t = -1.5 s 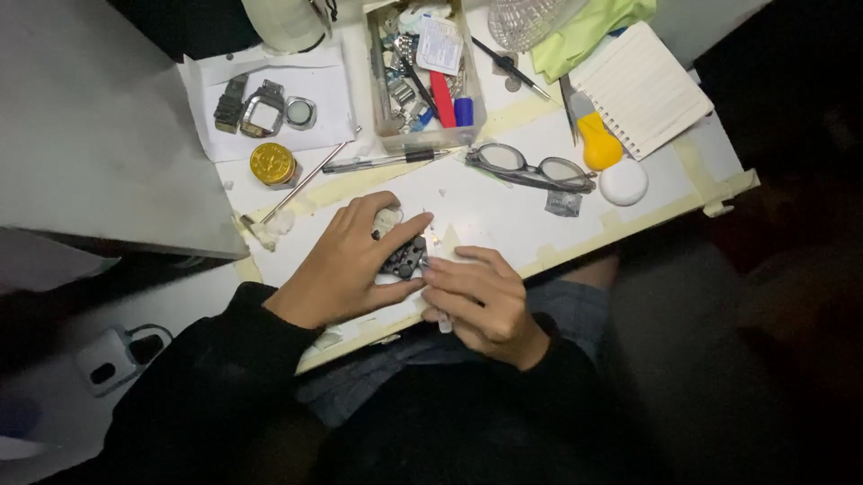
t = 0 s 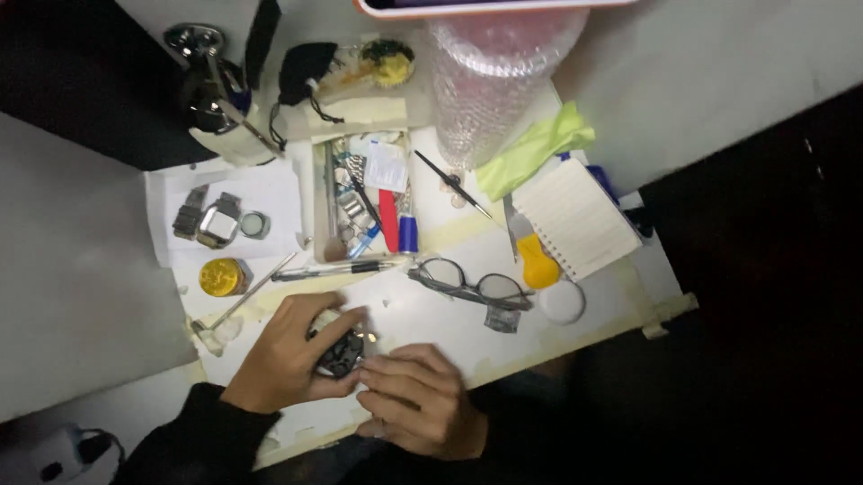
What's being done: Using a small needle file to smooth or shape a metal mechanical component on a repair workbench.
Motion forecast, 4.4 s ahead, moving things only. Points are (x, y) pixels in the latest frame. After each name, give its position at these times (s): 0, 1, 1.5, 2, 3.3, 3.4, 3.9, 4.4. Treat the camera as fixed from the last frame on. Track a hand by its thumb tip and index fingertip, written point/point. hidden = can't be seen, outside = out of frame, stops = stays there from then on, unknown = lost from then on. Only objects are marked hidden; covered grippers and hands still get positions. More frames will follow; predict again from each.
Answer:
small metal needle file: (372, 377) (425, 306) (419, 281) (419, 269) (425, 253) (422, 273) (420, 273) (421, 257)
dark watch holder vise with clamped metal watch part: (341, 352) (403, 316) (397, 284) (396, 267) (404, 254) stops
left hand: (363, 366)/(363, 313) (429, 336)/(414, 284) (388, 275)/(407, 260) (387, 255)/(402, 232) (397, 234)/(410, 218) stops
right hand: (351, 429)/(359, 397) (416, 368)/(413, 340) (399, 343)/(414, 335) (400, 318)/(413, 320) (400, 309)/(417, 301) (396, 335)/(415, 321) (400, 327)/(416, 317) (397, 316)/(413, 300)

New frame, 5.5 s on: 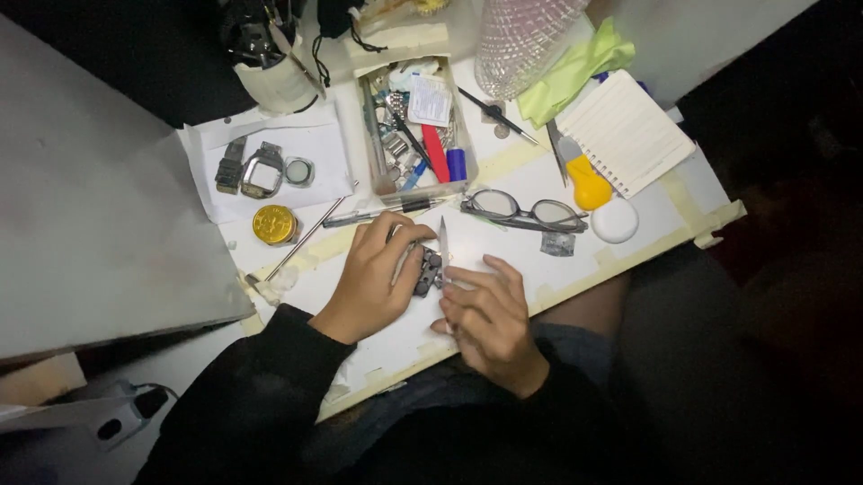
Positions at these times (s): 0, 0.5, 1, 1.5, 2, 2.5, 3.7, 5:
small metal needle file: (445, 267) (447, 288) (445, 292) (446, 270) (447, 272) (447, 292) hidden hidden
right hand: (437, 311)/(450, 318) (434, 331)/(441, 331) (431, 336)/(438, 334) (426, 333)/(445, 315) (429, 331)/(443, 312) (434, 333)/(439, 331) (642, 196)/(635, 220) (594, 158)/(609, 162)

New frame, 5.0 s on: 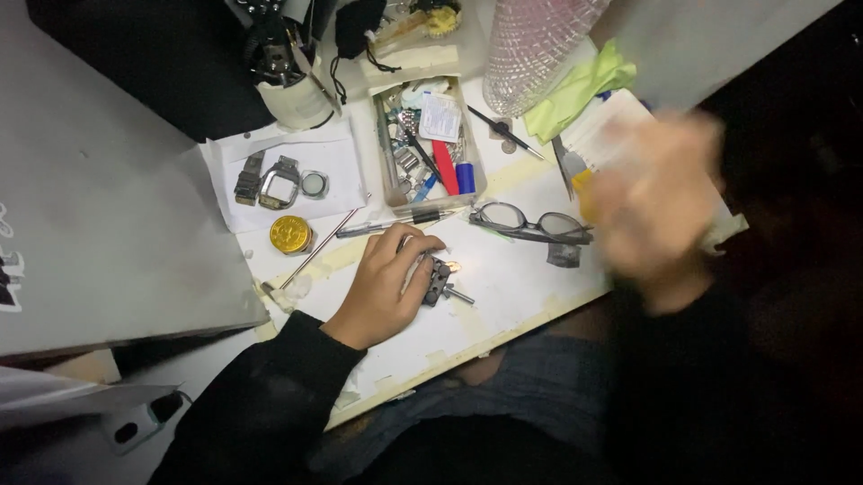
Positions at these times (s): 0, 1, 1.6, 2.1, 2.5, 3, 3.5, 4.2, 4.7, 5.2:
small metal needle file: hidden (455, 280) (453, 283) (457, 285) (459, 291) (471, 296) (459, 291) (460, 297) (456, 281) (456, 283)
right hand: (595, 172)/(609, 176) (438, 335)/(446, 314) (437, 338)/(447, 323) (441, 337)/(445, 321) (446, 343)/(450, 325) (455, 352)/(462, 325) (445, 351)/(453, 329) (447, 352)/(455, 330) (443, 337)/(444, 317) (442, 339)/(450, 319)

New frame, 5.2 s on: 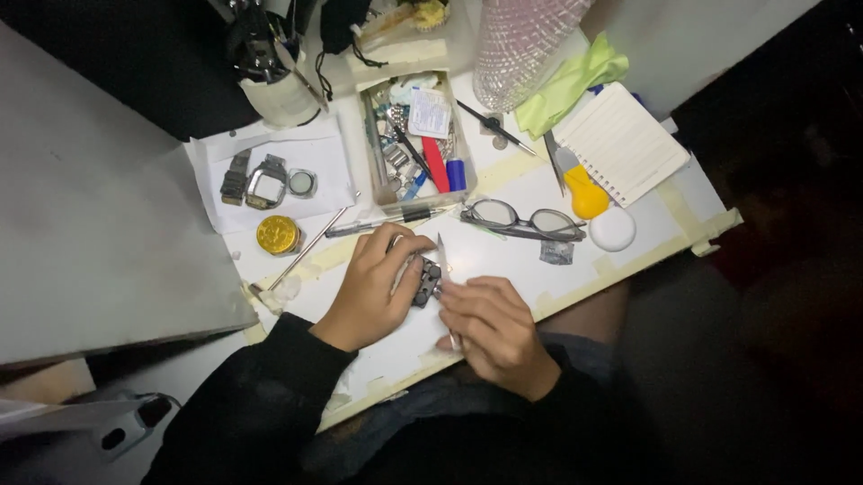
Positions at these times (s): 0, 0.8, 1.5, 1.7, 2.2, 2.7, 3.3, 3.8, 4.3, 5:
small metal needle file: (446, 283) (448, 286) (446, 286) (446, 303) (448, 291) (446, 285) (452, 299) (451, 299) (449, 289) (446, 288)
right hand: (432, 340)/(440, 320) (440, 345)/(438, 324) (428, 341)/(436, 323) (427, 359)/(439, 337) (434, 344)/(439, 327) (436, 336)/(441, 320) (443, 351)/(450, 332) (437, 353)/(447, 333) (434, 339)/(440, 321) (433, 342)/(441, 324)

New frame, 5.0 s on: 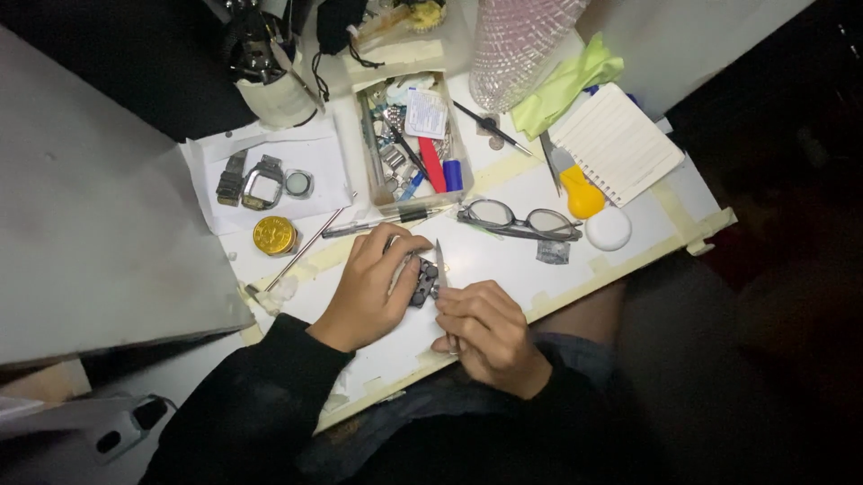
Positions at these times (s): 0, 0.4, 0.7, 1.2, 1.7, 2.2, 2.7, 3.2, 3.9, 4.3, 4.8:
small metal needle file: (444, 288) (445, 292) (444, 292) (449, 304) (444, 295) (448, 305) (444, 292) (445, 299) (452, 302) (447, 308) (446, 287)
right hand: (430, 342)/(439, 324) (434, 338)/(436, 326) (426, 349)/(438, 326) (428, 354)/(441, 335) (430, 339)/(434, 329) (428, 353)/(440, 334) (426, 342)/(437, 324) (430, 353)/(439, 332) (437, 353)/(446, 330) (428, 365)/(441, 341) (434, 340)/(440, 322)

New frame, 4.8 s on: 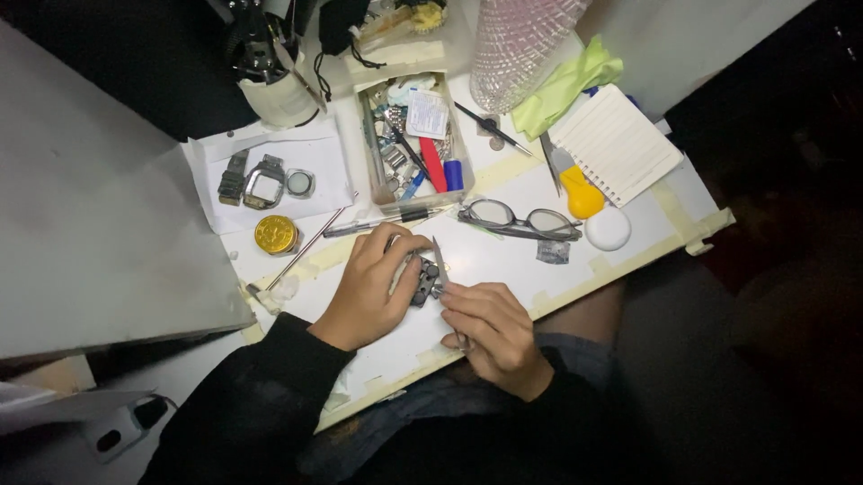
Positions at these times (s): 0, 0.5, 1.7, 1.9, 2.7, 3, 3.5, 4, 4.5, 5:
small metal needle file: (446, 284) (445, 246) (442, 268) (444, 270) (445, 275) (450, 290) (452, 275) (472, 282) (459, 290) (451, 287)
dark watch holder vise with clamped metal watch part: (423, 280) (421, 243) (419, 272) stops
left hand: (415, 259)/(431, 247) (415, 223)/(431, 210) (422, 259)/(436, 249) stops
right hand: (435, 337)/(440, 319) (436, 300)/(437, 277) (432, 315)/(432, 298) (435, 315)/(434, 303) (431, 326)/(441, 310) (434, 334)/(443, 319) (436, 321)/(444, 312) (467, 314)/(465, 300) (456, 332)/(455, 318) (447, 331)/(443, 310)

